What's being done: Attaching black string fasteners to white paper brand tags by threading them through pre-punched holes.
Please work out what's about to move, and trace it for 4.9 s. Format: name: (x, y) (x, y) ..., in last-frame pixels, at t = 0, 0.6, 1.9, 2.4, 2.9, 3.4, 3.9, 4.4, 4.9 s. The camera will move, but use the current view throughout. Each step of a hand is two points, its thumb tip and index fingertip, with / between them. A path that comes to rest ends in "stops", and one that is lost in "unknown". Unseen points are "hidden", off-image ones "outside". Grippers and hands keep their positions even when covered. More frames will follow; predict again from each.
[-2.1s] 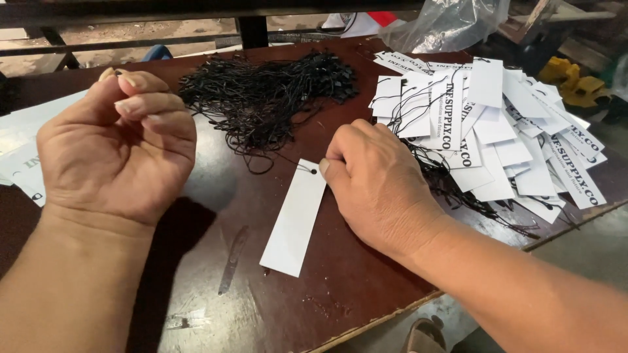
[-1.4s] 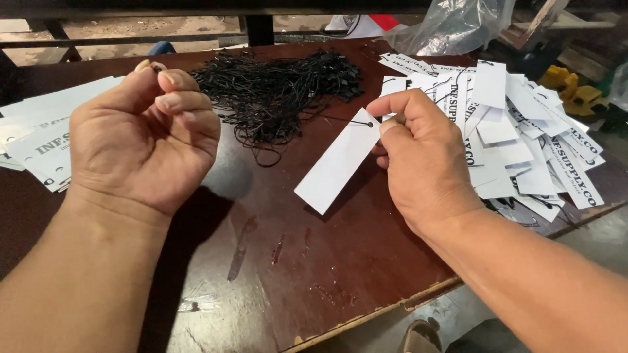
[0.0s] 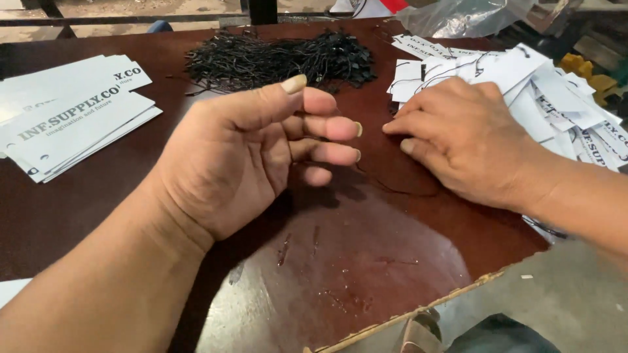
black string fastener: hidden hidden (304, 115) (321, 125) (355, 124) (363, 100) (362, 91) (364, 102) (412, 99)
left hand: (297, 86)/(327, 110) (233, 90)/(243, 87) (278, 123)/(283, 130) (291, 132)/(289, 125) (332, 142)/(358, 96) (286, 111)/(290, 116) (261, 102)/(266, 106) (255, 96)/(260, 97) (249, 83)/(252, 91)
right hand: (406, 143)/(387, 133) (318, 109)/(317, 111) (331, 101)/(329, 105) (366, 97)/(358, 103) (363, 134)/(369, 130) (425, 100)/(415, 92) (449, 91)/(441, 83) (417, 101)/(408, 96) (439, 92)/(425, 83)

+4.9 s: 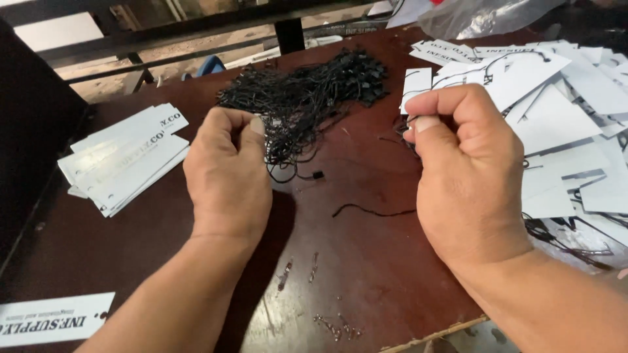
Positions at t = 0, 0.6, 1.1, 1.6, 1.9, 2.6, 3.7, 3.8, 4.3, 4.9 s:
white paper brand tag: (128, 163) (128, 163) (128, 163) (128, 163) (128, 163) (128, 163) (126, 162) (129, 159) (87, 110) (315, 183)
black string fastener: (400, 127) (313, 155) (326, 171) (335, 177) (333, 178) (332, 186) (330, 203) (329, 203) (329, 203) (337, 162)
left hand: (253, 124)/(256, 131) (301, 156)/(309, 144) (325, 154)/(314, 141) (329, 157)/(316, 128) (318, 174)/(330, 142) (313, 162)/(325, 144) (126, 184)/(99, 206) (113, 175)/(89, 197) (53, 141)/(68, 139) (266, 173)/(266, 156)
right hand: (429, 119)/(413, 111) (339, 178)/(322, 143) (335, 192)/(322, 152) (337, 183)/(332, 185) (338, 177)/(335, 178) (335, 184)/(338, 192) (346, 170)/(348, 189) (346, 170)/(348, 188) (346, 169)/(348, 188) (348, 160)/(348, 176)

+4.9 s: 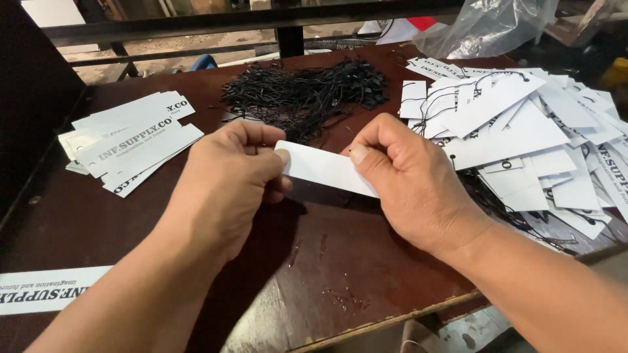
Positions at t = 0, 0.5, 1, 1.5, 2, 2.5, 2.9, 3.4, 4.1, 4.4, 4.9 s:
white paper brand tag: (327, 170) (325, 121) (340, 184) (349, 190) (348, 194) (347, 195) (356, 199) (360, 208) (370, 204) (369, 201) (384, 163)
black string fastener: (349, 150) (358, 188) (365, 181) (369, 178) (367, 179) (364, 177) (366, 156) (353, 156) (358, 155) (354, 152) (339, 119)
left hand: (283, 156)/(283, 141) (288, 80)/(282, 76) (345, 121)/(345, 138) (361, 132)/(367, 142) (358, 136)/(368, 146) (355, 137)/(366, 151) (357, 145)/(358, 160) (339, 151)/(343, 170) (352, 155)/(346, 167) (334, 152)/(334, 164) (261, 122)/(269, 123)
right hand: (360, 149)/(358, 164) (371, 136)/(368, 154) (365, 144)/(368, 154) (366, 138)/(368, 157) (361, 144)/(365, 162) (358, 143)/(363, 163) (363, 146)/(362, 168) (360, 157)/(374, 180) (367, 154)/(380, 179) (372, 151)/(381, 175) (404, 123)/(406, 144)

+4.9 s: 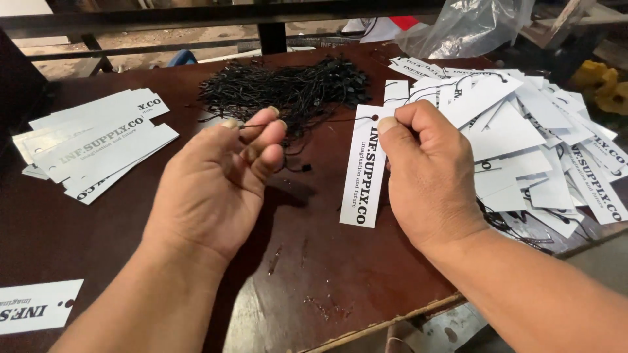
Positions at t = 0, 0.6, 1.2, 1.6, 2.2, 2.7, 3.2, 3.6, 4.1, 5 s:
white paper brand tag: (365, 167) (364, 172) (395, 126) (411, 100) (458, 78) (483, 95) (503, 109) stops
black string fastener: (319, 121) (320, 140) (320, 150) (340, 161) (409, 111) (436, 115) (466, 119) stops
black string fastener: hidden hidden hidden hidden hidden hidden (284, 158) (303, 145) (298, 115) (306, 163)
left hand: (237, 124)/(245, 124) (250, 119)/(251, 121) (243, 123)/(255, 112) (266, 129)/(315, 141) (271, 143)/(339, 147) (235, 131)/(241, 126) (267, 159)/(273, 141) (284, 156)/(290, 161) (241, 116)/(245, 124) (272, 126)/(271, 139)
right hand: (385, 125)/(388, 146) (382, 133)/(380, 148) (390, 133)/(402, 91) (389, 125)/(441, 70) (447, 92)/(492, 41) (462, 82)/(493, 36) (291, 174)/(297, 170) (310, 142)/(317, 145) (361, 119)/(356, 121) (363, 157)/(351, 151)

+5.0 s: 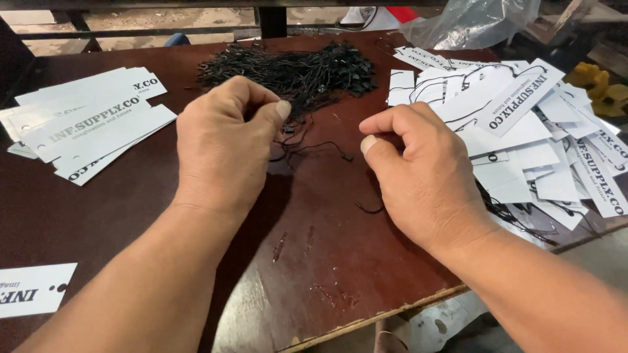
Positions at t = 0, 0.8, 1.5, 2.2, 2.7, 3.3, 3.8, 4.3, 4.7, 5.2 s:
white paper brand tag: (88, 127) (88, 127) (88, 127) (88, 127) (88, 127) (88, 127) (88, 127) (114, 114) (110, 118) (98, 104)
black string fastener: (316, 147) (314, 148) (325, 144) (327, 140) (327, 141) (330, 145) (328, 147) (330, 145) stops
left hand: (281, 107)/(281, 121) (312, 138)/(306, 73) (320, 132)/(319, 122) (320, 130)/(315, 150) (324, 127)/(317, 154) (322, 132)/(313, 161) (211, 86)/(212, 89) (104, 121)/(71, 123) (133, 128)/(80, 136) (120, 108)/(80, 94)
right hand: (377, 142)/(363, 135) (323, 159)/(307, 132) (337, 135)/(344, 149) (336, 142)/(331, 128) (328, 146)/(335, 153) (332, 151)/(336, 155) (333, 146)/(339, 162) (336, 148)/(342, 163) stops

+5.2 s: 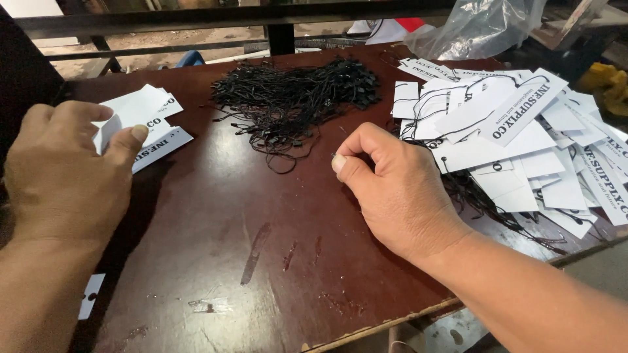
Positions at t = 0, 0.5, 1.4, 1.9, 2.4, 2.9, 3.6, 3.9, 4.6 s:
white paper brand tag: (120, 127) (132, 91) (230, 116) (314, 114) (338, 122) (342, 166) (343, 170) (344, 167) (333, 196)
black string fastener: (335, 158) (335, 157) (334, 156) (329, 161) (345, 150) (357, 140) (358, 144) (360, 142) (354, 147)
left hand: (138, 129)/(103, 117) (116, 109)/(115, 109) (186, 117)/(216, 93) (269, 111)/(288, 85) (314, 97)/(322, 94) (348, 127)/(365, 123) (346, 144)/(364, 137) (350, 141)/(364, 140) (342, 146)/(338, 159)
right hand: (341, 162)/(346, 176) (341, 160)/(345, 175) (339, 160)/(343, 168) (336, 163)/(338, 168) (341, 149)/(345, 166) (359, 131)/(362, 147) (361, 133)/(359, 148) (360, 137)/(360, 152) (347, 151)/(343, 167)

